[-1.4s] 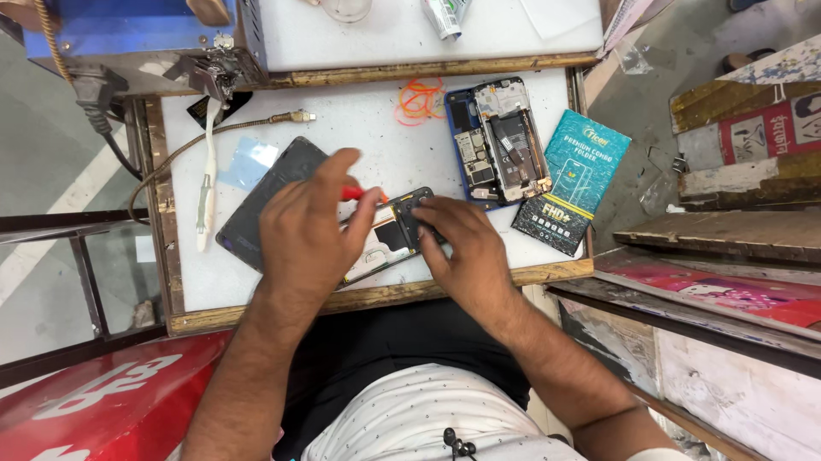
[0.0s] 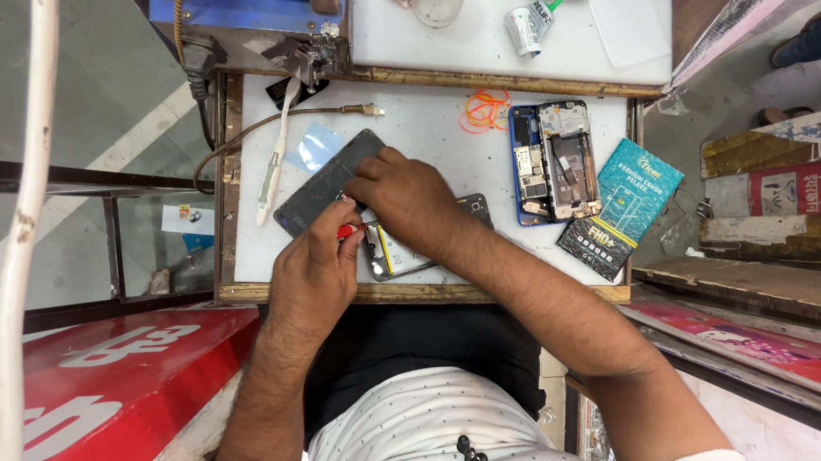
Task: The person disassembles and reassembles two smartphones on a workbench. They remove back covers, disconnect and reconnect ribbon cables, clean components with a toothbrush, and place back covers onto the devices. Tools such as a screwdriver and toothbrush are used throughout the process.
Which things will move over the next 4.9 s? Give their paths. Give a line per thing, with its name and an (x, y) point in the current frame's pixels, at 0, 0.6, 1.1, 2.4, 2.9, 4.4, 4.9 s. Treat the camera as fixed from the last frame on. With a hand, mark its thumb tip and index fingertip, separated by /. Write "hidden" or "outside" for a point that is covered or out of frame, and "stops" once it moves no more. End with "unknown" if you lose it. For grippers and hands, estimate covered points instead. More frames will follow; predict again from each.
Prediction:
red-handled screwdriver: (348, 230) (444, 234) hidden hidden hidden hidden hidden
left hand: (362, 233)/(344, 201) (461, 242)/(447, 206) (475, 246)/(498, 222) (476, 244)/(496, 231) (478, 242)/(485, 231) (487, 245)/(490, 233) (488, 245)/(493, 229)
right hand: (366, 200)/(351, 186) (503, 244)/(500, 232) (492, 253)/(491, 239) (482, 255)/(483, 239) (483, 255)/(485, 248) (488, 254)/(492, 245) (487, 254)/(489, 242)

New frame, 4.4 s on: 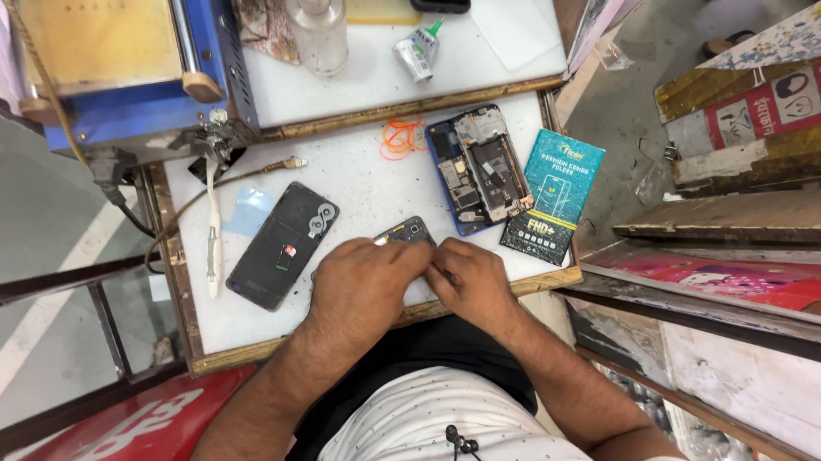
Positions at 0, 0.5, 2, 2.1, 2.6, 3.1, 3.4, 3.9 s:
red-handled screwdriver: hidden hidden (269, 307) (278, 310) (284, 303) (227, 321) (254, 302) (290, 254)
black phone back cover: (282, 245) (282, 245) (282, 245) (282, 245) (282, 245) (282, 245) (281, 250) (315, 231)
left hand: (410, 265)/(410, 253) (410, 265)/(410, 249) (284, 292)/(238, 279) (289, 296)/(244, 280) (296, 292)/(254, 272) (244, 309)/(209, 277) (285, 310)/(243, 273) (308, 268)/(285, 220)
right hand: (427, 268)/(429, 259) (426, 268)/(425, 257) (409, 271)/(404, 259) (406, 272)/(404, 259) (400, 267)/(404, 251) (398, 252)/(404, 242) (389, 241)/(393, 233) (322, 229)/(323, 219)

